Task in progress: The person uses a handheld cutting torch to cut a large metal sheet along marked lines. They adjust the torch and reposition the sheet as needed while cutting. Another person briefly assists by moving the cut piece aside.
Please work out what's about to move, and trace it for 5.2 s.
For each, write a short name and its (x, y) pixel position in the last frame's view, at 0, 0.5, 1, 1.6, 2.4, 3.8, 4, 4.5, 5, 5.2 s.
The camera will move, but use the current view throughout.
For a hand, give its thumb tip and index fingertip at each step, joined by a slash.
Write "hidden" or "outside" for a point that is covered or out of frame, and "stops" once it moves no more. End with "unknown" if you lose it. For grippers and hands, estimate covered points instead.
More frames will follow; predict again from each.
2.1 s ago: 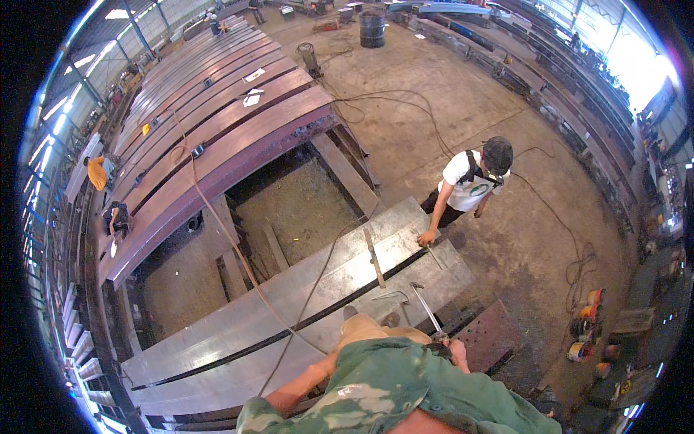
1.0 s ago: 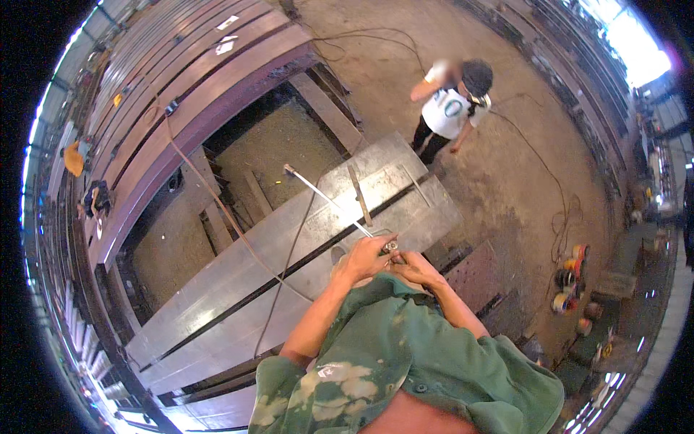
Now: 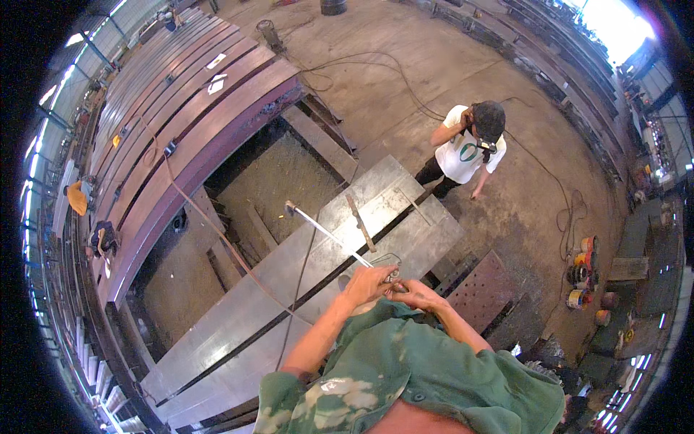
long metal cutting torch: (361, 259) (360, 231) (346, 221) (354, 218) (368, 213) (371, 226) (374, 225) (379, 222) (396, 201) (393, 203)
small lighter: hidden (377, 267) (358, 257) (375, 256) (342, 235) (290, 170) (296, 165) (298, 156) hidden hidden
left hand: (393, 284)/(395, 268) (388, 264)/(378, 260) (367, 249)/(362, 248) (380, 250)/(373, 245) (346, 234)/(340, 234) (293, 159)/(302, 170) (297, 155)/(308, 165) (302, 149)/(314, 157) (353, 259)/(347, 261) (345, 321)/(342, 320)
right hand: (386, 295)/(391, 294) (382, 275)/(387, 272) (367, 257)/(374, 259) (377, 260)/(383, 259) (381, 258)/(387, 255) (384, 272)/(386, 266) (386, 273)/(389, 266) (388, 268)/(391, 262) (408, 234)/(408, 243) (410, 233)/(409, 241)

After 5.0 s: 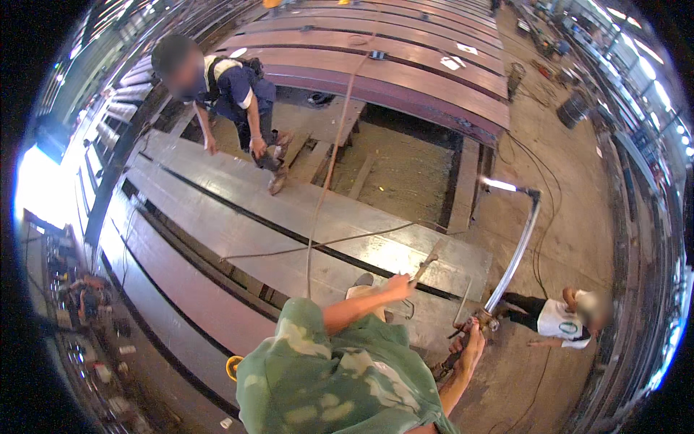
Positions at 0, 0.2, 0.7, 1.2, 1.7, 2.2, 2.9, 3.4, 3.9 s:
long metal cutting torch: (497, 296) (493, 295) (502, 297) (483, 300) (483, 306) (474, 296) (479, 311) (465, 301) (458, 299)
left hand: (412, 284)/(405, 279) (346, 304)/(344, 301) (365, 322)/(370, 320) (360, 312)/(362, 309) (388, 276)/(393, 266) (404, 283)/(415, 271) (449, 343)/(464, 340) (441, 338)/(454, 333) (433, 338)/(447, 333)
right hand: (478, 322)/(467, 325) (479, 323)/(468, 324) (483, 318)/(474, 319) (466, 326)/(454, 328) (461, 325)/(451, 322) (442, 315)/(429, 321) (433, 329)/(421, 331) (421, 319)/(417, 317) (420, 328)/(411, 331)

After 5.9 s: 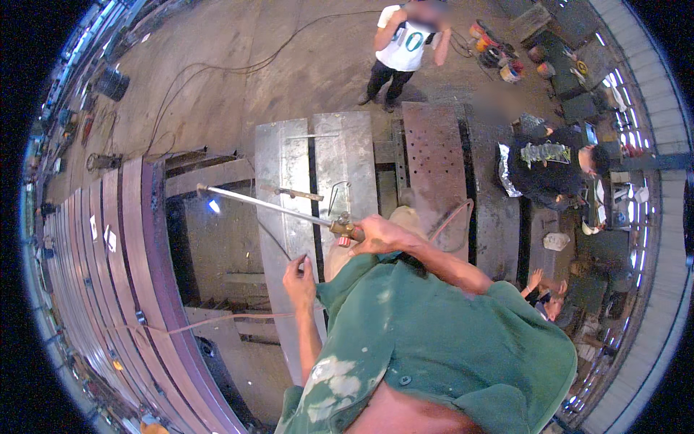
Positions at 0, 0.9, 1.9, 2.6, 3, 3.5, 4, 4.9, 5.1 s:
long metal cutting torch: (314, 219) (391, 126) (352, 124) (349, 130) (353, 127) (352, 125) (350, 127) stops
left hand: (308, 260)/(304, 256) (433, 255)/(427, 257) (349, 120)/(350, 124) (343, 129)/(344, 128) (345, 125)/(346, 127) (343, 123)/(345, 125) (342, 124)/(344, 126) stops
right hand: (352, 256)/(351, 234) (411, 135)/(414, 133) (374, 139)/(375, 137) (369, 141)/(372, 140) (371, 138)/(371, 135) (373, 129)/(372, 124) (368, 138)/(372, 137) stops

